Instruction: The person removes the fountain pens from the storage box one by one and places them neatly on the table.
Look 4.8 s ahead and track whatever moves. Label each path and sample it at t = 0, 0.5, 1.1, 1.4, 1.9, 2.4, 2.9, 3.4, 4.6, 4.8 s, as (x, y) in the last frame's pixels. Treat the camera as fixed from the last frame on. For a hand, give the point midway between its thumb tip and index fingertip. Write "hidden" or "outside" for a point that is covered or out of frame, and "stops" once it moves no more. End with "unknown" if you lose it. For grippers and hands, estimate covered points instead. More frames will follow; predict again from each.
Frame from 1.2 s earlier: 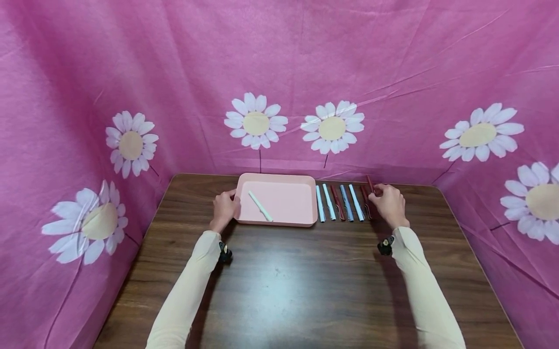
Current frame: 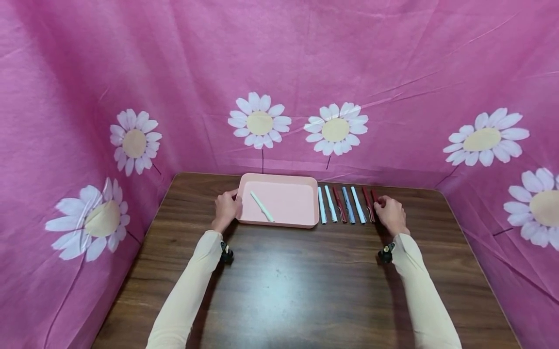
right hand: (386, 202) (386, 202) (381, 194) (368, 188) (348, 189) (330, 188) (310, 192) (295, 193) (269, 213) (272, 216)

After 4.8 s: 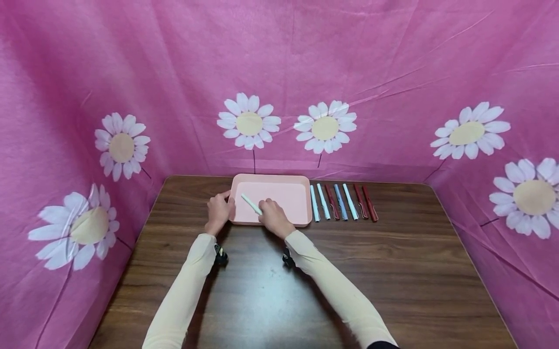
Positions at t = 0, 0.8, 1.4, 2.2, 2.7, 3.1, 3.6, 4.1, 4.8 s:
pale green fountain pen: (252, 205) (258, 206) (271, 202) (290, 189) (307, 184) (318, 183) (330, 183) (343, 183) (364, 186)
right hand: (265, 216) (274, 212) (287, 208) (302, 198) (317, 192) (330, 192) (345, 191) (359, 192) (378, 197)

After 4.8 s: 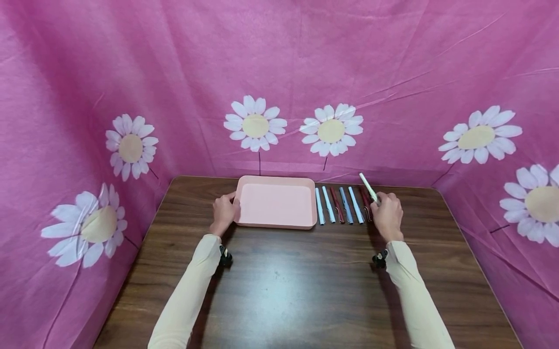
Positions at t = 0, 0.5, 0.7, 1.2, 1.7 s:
pale green fountain pen: (369, 189) (384, 195) (386, 197) (386, 204) (386, 204)
right hand: (384, 201) (398, 206) (400, 209) (398, 215) (397, 217)

